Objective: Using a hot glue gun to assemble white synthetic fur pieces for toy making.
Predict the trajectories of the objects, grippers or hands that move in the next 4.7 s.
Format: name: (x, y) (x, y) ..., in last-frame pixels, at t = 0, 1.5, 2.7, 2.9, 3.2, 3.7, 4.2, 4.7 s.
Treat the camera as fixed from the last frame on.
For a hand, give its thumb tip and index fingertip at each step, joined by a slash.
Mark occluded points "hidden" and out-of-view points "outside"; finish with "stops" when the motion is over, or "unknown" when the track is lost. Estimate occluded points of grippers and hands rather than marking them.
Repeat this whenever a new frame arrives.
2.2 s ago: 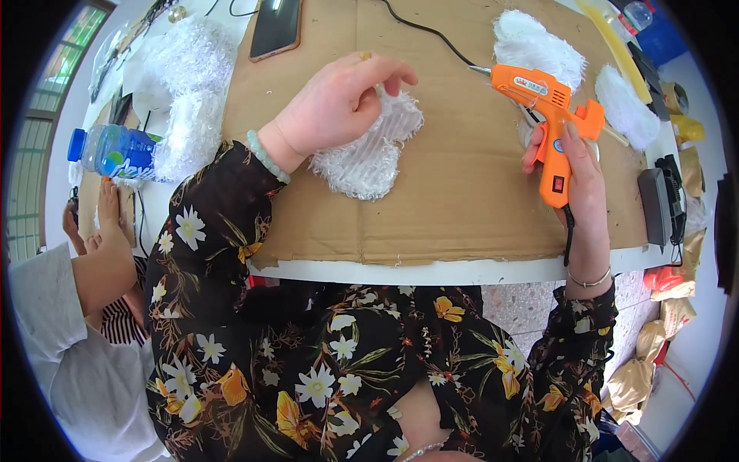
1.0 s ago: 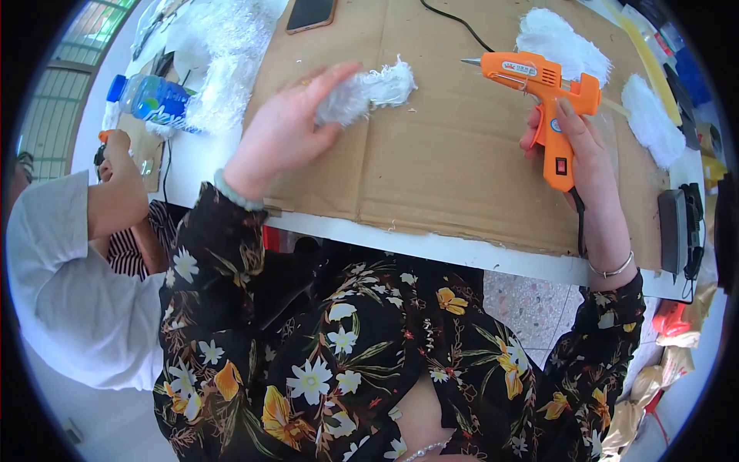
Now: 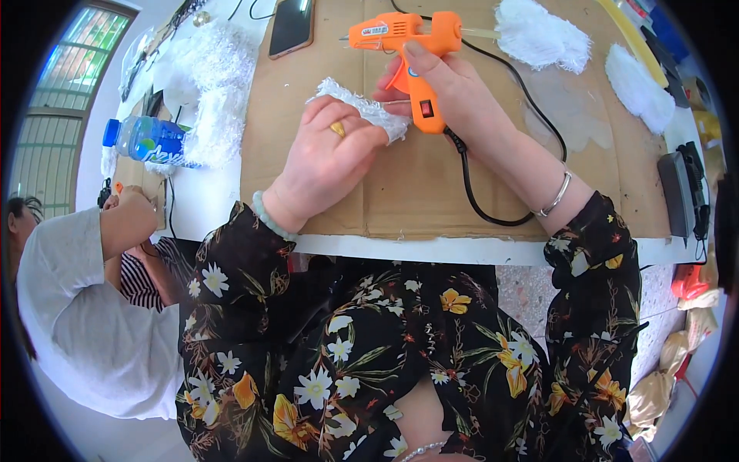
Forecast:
orange hot glue gun: (416, 46) (430, 58) (436, 58) (425, 57) (441, 51) (435, 49) (437, 50) (445, 43)
white shaggy fur piece: (363, 110) (359, 104) (369, 107) (366, 100) (378, 97) (377, 95) (360, 96) (362, 87)
left hand: (368, 143)/(380, 136) (343, 131)/(346, 115) (364, 116)/(368, 79) (369, 112)/(369, 75) (375, 108)/(374, 73) (377, 105)/(379, 69) (307, 70)/(311, 67) (392, 178)/(383, 127)
right hand: (410, 41)/(389, 65) (427, 50)/(407, 72) (427, 63)/(405, 64) (414, 69)/(398, 70) (430, 55)/(413, 59) (427, 56)/(409, 57) (431, 56)/(411, 61) (439, 47)/(417, 53)

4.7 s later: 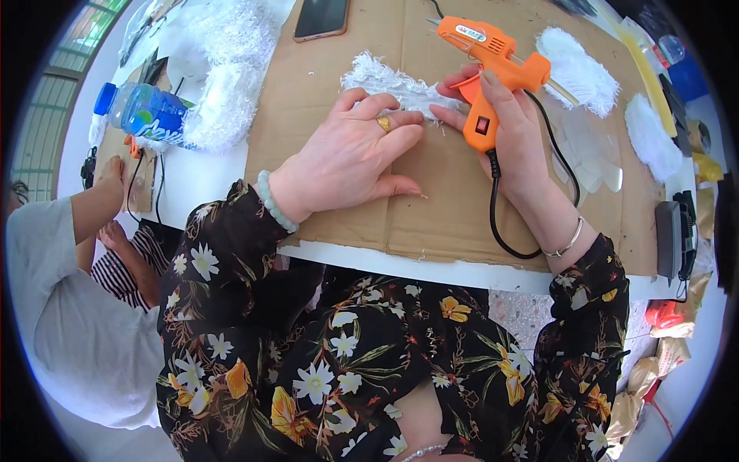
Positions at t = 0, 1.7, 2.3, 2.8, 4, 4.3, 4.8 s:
orange hot glue gun: (495, 67) (477, 69) (476, 70) (472, 70) stops
white shaggy fur piece: (400, 90) (393, 87) (388, 91) (387, 84) stops
left hand: (412, 188)/(411, 135) (403, 176)/(407, 120) (378, 150)/(376, 98) (391, 116)/(393, 97) (385, 170)/(385, 121) (394, 161)/(393, 116) (394, 163)/(393, 122)
right hand: (491, 71)/(461, 67) (469, 76)/(443, 78) (466, 77)/(442, 81) (464, 77)/(439, 83) stops

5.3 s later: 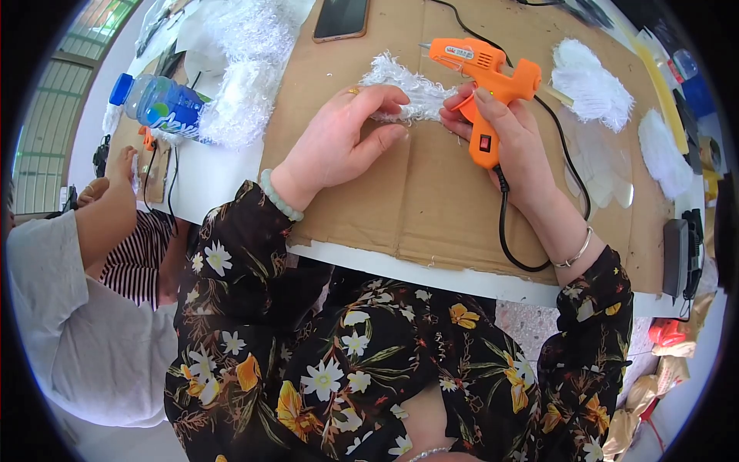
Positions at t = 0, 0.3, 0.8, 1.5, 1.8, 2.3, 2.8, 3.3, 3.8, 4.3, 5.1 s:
orange hot glue gun: (488, 78) (489, 78) (489, 82) (489, 86) (482, 90) (490, 96) (482, 96) (552, 72) (480, 125) (461, 139) (461, 139)
white shaggy fur piece: (406, 90) (411, 97) (409, 101) (410, 103) (406, 101) (404, 98) (399, 96) (398, 63) (359, 16) (386, 17) (392, 85)
left hand: (397, 130)/(400, 102) (388, 128)/(405, 105) (385, 133)/(402, 113) (391, 121)/(408, 103) (388, 116)/(408, 100) (360, 93)/(354, 53) (381, 112)/(388, 62) (376, 68)/(367, 42) (352, 37)/(341, 27) (388, 49)/(378, 36) (406, 67)/(407, 52)

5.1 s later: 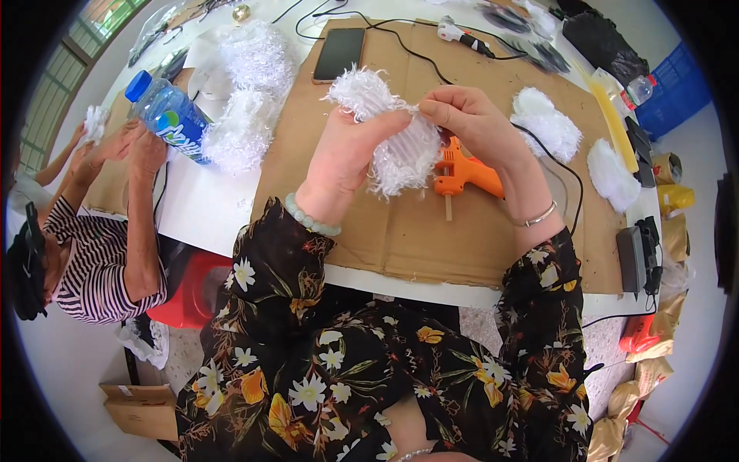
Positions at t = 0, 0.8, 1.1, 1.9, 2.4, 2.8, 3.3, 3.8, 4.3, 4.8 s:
white shaggy fur piece: (388, 129) (369, 115) (375, 123) (367, 119) (378, 123) (363, 113) (366, 115) (372, 118) (378, 124) (355, 110)
left hand: (403, 116)/(403, 102) (386, 101)/(377, 87) (386, 105)/(384, 93) (398, 111)/(393, 99) (407, 123)/(401, 110) (392, 104)/(387, 92) (392, 103)/(390, 90) (401, 111)/(393, 104) (406, 116)/(401, 100) (374, 94)/(374, 85)
right hand: (420, 107)/(417, 119) (415, 108)/(410, 107) (422, 118)/(415, 114) (418, 105)/(413, 111) (424, 112)/(417, 113) (416, 111)/(416, 112) (417, 113)/(417, 108) (419, 107)/(425, 107) (421, 111)/(423, 109) (430, 118)/(413, 97)

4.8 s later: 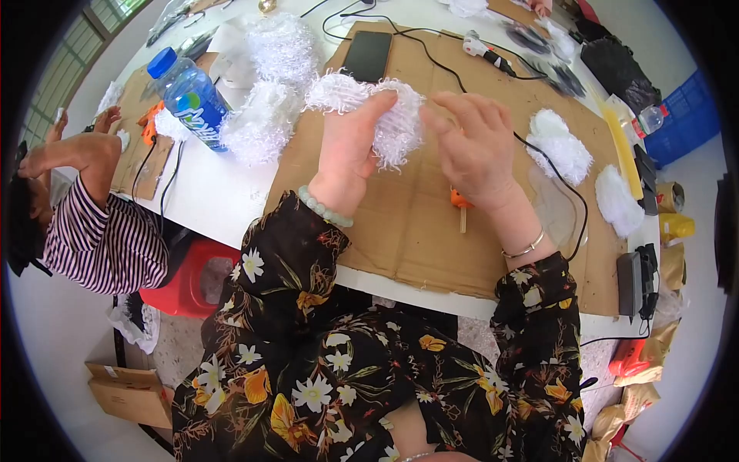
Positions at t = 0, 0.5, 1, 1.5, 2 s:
white shaggy fur piece: (372, 111) (387, 124) (388, 125) (393, 133) (397, 129)
left hand: (391, 97)/(391, 89) (419, 119)/(413, 104) (420, 128)/(414, 103) (422, 137)/(416, 112) (426, 131)/(419, 107)
right hand: (444, 124)/(429, 102) (434, 122)/(429, 119) (439, 128)/(432, 127) (439, 142)/(435, 140) (445, 129)/(439, 131)

